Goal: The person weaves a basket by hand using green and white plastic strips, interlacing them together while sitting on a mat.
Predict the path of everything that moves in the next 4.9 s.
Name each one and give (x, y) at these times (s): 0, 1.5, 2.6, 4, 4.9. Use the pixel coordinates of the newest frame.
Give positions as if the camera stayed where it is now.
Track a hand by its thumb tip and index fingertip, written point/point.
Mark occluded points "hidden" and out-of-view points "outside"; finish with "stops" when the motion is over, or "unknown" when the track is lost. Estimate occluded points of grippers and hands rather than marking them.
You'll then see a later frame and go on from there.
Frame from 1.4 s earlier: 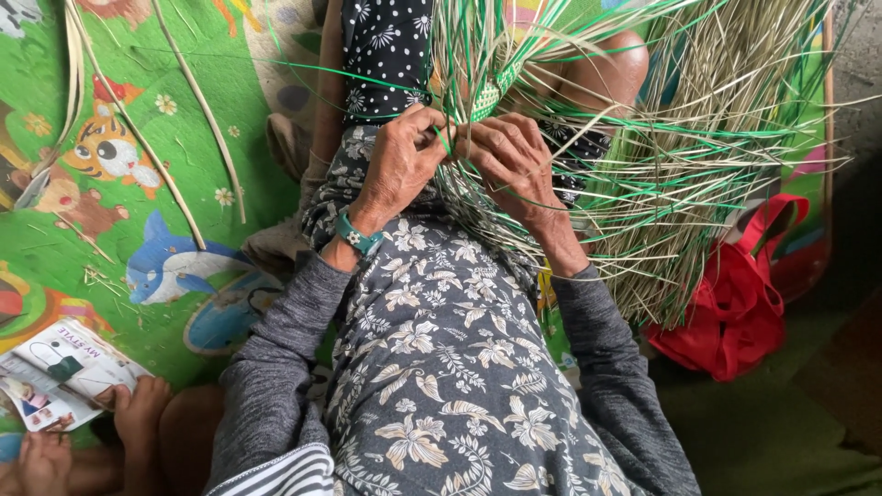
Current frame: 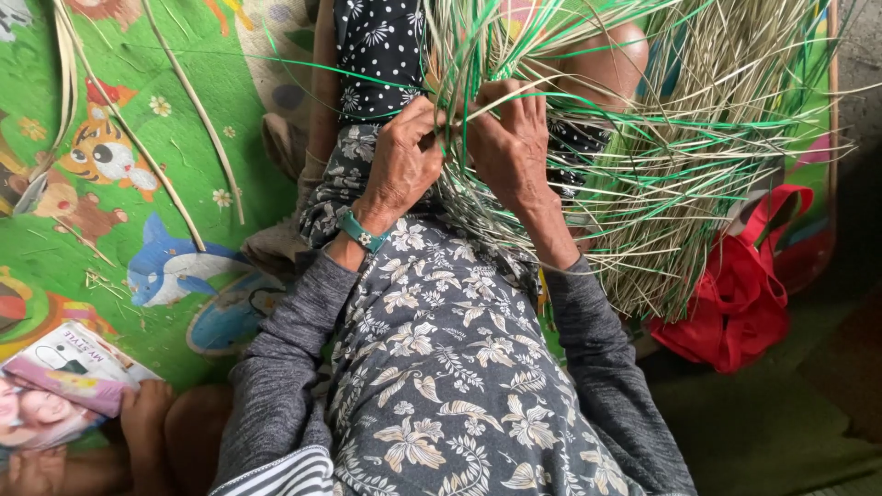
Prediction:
green and white woven basket piece with loose strips: (482, 96) (488, 100) (497, 100) (503, 92) (499, 78)
left hand: (451, 128)/(461, 129) (465, 114)/(469, 121) (471, 110)/(468, 120) (484, 118)/(473, 121) (475, 106)/(462, 113)
right hand: (460, 111)/(469, 111) (490, 153)/(489, 153) (483, 137)/(485, 135) (572, 134)/(539, 128) (489, 116)/(474, 96)

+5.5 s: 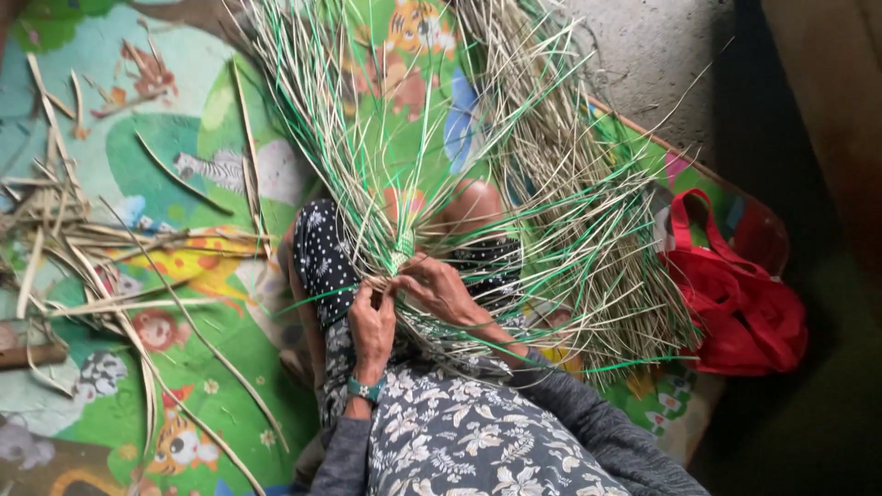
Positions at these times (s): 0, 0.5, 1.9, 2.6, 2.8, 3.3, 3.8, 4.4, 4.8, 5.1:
green and white woven basket piece with loose strips: (400, 254) (402, 249) (486, 253) (482, 250) (483, 252) (482, 254) (482, 250) (480, 263) (482, 249) (477, 249)
left hand: (389, 283)/(386, 288) (385, 276)/(385, 283) (411, 203)/(423, 196) (427, 275)/(432, 261) (442, 248)/(423, 241) (445, 268)/(446, 272) (448, 266)/(445, 273) (448, 261)/(449, 266) (461, 268)/(460, 270) (466, 270)/(467, 273)
right hand: (393, 279)/(396, 279) (367, 325)/(363, 302) (463, 321)/(481, 269) (465, 318)/(479, 270) (467, 321)/(482, 272) (461, 322)/(481, 269) (468, 299)/(481, 263) (539, 242)/(537, 242) (463, 271)/(458, 262) (468, 268)/(461, 258)

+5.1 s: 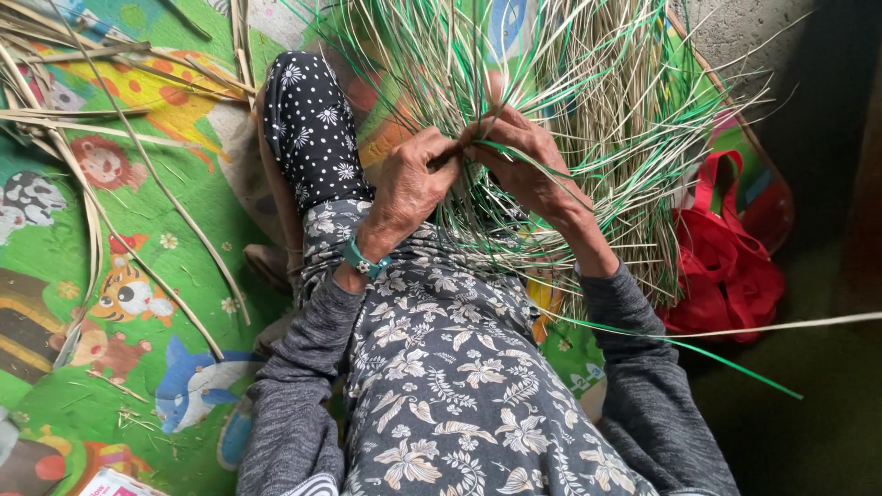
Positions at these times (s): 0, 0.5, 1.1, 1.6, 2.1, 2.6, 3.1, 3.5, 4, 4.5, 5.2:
green and white woven basket piece with loose strips: (475, 130) (475, 136) (476, 143) (477, 142) (474, 148) (474, 152) (480, 143) (478, 148) (475, 155) (482, 140) (478, 136)
left hand: (463, 156)/(464, 161) (459, 156)/(455, 149) (440, 176)/(447, 181) (441, 180)/(445, 182) (437, 173)/(435, 187) (446, 176)/(445, 188) (450, 181)/(455, 182) (443, 184)/(447, 181) (443, 179)/(443, 183) (451, 178)/(449, 181) (451, 175)/(451, 180)
right hand: (466, 152)/(459, 138) (468, 155)/(463, 149) (445, 178)/(442, 168) (451, 174)/(448, 165) (449, 186)/(447, 181) (454, 187)/(446, 190) (455, 170)/(453, 160) (456, 182)/(454, 176) (453, 181)/(468, 182) (448, 174)/(451, 170) (448, 164)/(444, 168)

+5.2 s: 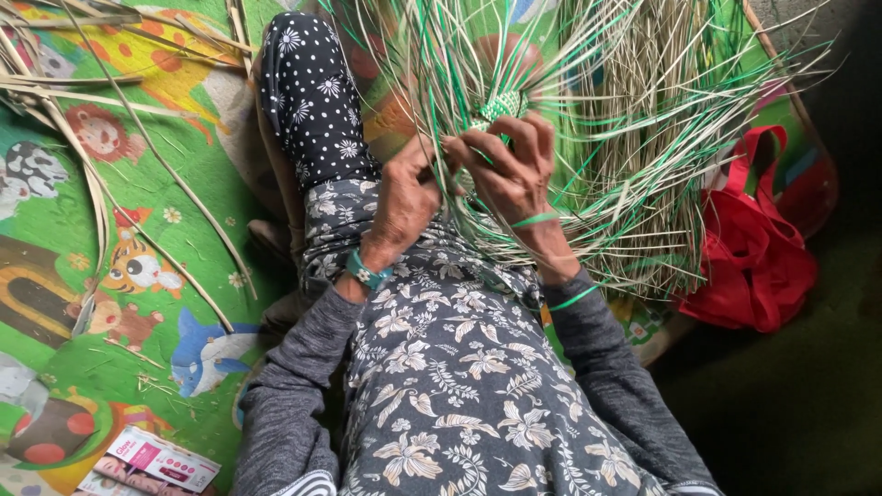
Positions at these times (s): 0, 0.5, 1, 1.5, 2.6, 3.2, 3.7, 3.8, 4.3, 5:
green and white woven basket piece with loose strips: (492, 114) (492, 117) (497, 111) (493, 124) (479, 125) (480, 127) (481, 132) (481, 131) (484, 116) (490, 112)
left hand: (461, 158)/(462, 162) (455, 157)/(455, 156) (461, 156)/(460, 160) (468, 153)/(460, 156) (447, 149)/(442, 152) (435, 151)/(440, 168) (451, 154)/(443, 160) (453, 156)/(449, 157) (462, 144)/(453, 141) (458, 138)/(430, 111)
right hand: (457, 146)/(454, 151) (451, 146)/(453, 144) (482, 132)/(474, 137) (433, 227)/(484, 149) (470, 169)/(464, 187) (467, 171)/(462, 184) (762, 180)/(765, 210) (596, 140)/(550, 142) (469, 155)/(451, 127) (447, 143)/(451, 131)

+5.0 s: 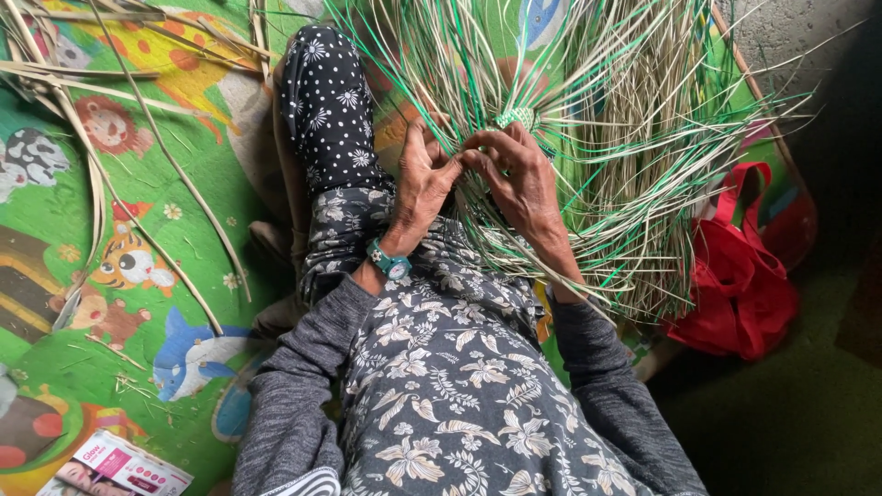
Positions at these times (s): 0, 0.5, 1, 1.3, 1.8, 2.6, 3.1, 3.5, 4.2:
green and white woven basket piece with loose strips: (504, 128) (512, 149) (499, 150) (500, 156) (506, 142) (498, 140) stops
left hand: (471, 150)/(446, 124) (474, 151)/(450, 119) (462, 213)/(464, 212) (468, 171)/(446, 187) (467, 180)/(465, 190) (469, 181)/(474, 182) (467, 174)/(467, 167) (455, 177)/(472, 181) (459, 182)/(467, 182)
right hand: (464, 153)/(468, 143) (416, 194)/(413, 189) (532, 172)/(521, 174) (497, 203)/(494, 200) (480, 188)/(470, 181) (472, 170)/(465, 158) (473, 177)/(468, 170) (470, 180)/(466, 176) (467, 173)/(459, 163)

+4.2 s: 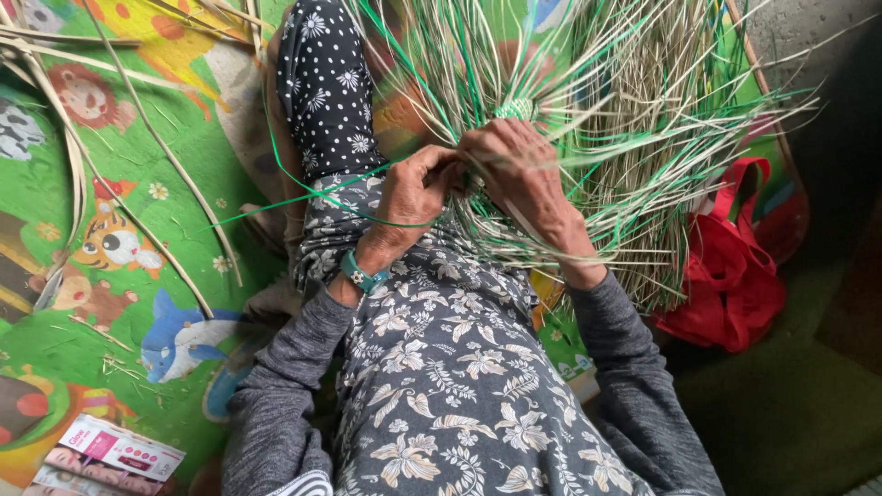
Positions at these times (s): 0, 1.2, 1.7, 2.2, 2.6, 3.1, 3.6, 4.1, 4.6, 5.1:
green and white woven basket piece with loose strips: (504, 120) (504, 139) (502, 139) (511, 136) (499, 148) (504, 137) (511, 135) (503, 150) (510, 148) (499, 150)
left hand: (461, 164)/(469, 164) (455, 167)/(464, 171) (455, 166)/(461, 173) (465, 174)/(471, 176) (463, 168)/(464, 171) (470, 181)/(471, 181) (480, 184)/(480, 180) (479, 162)/(472, 175) (472, 163)/(464, 152) (398, 121)/(395, 102)
right hand: (470, 155)/(462, 144) (470, 180)/(468, 169) (476, 181)/(468, 179) (480, 168)/(475, 164) (484, 190)/(487, 199) (482, 163)/(481, 164) (484, 138)/(480, 144) (490, 221)/(501, 184) (471, 214)/(467, 208) (527, 186)/(507, 196)

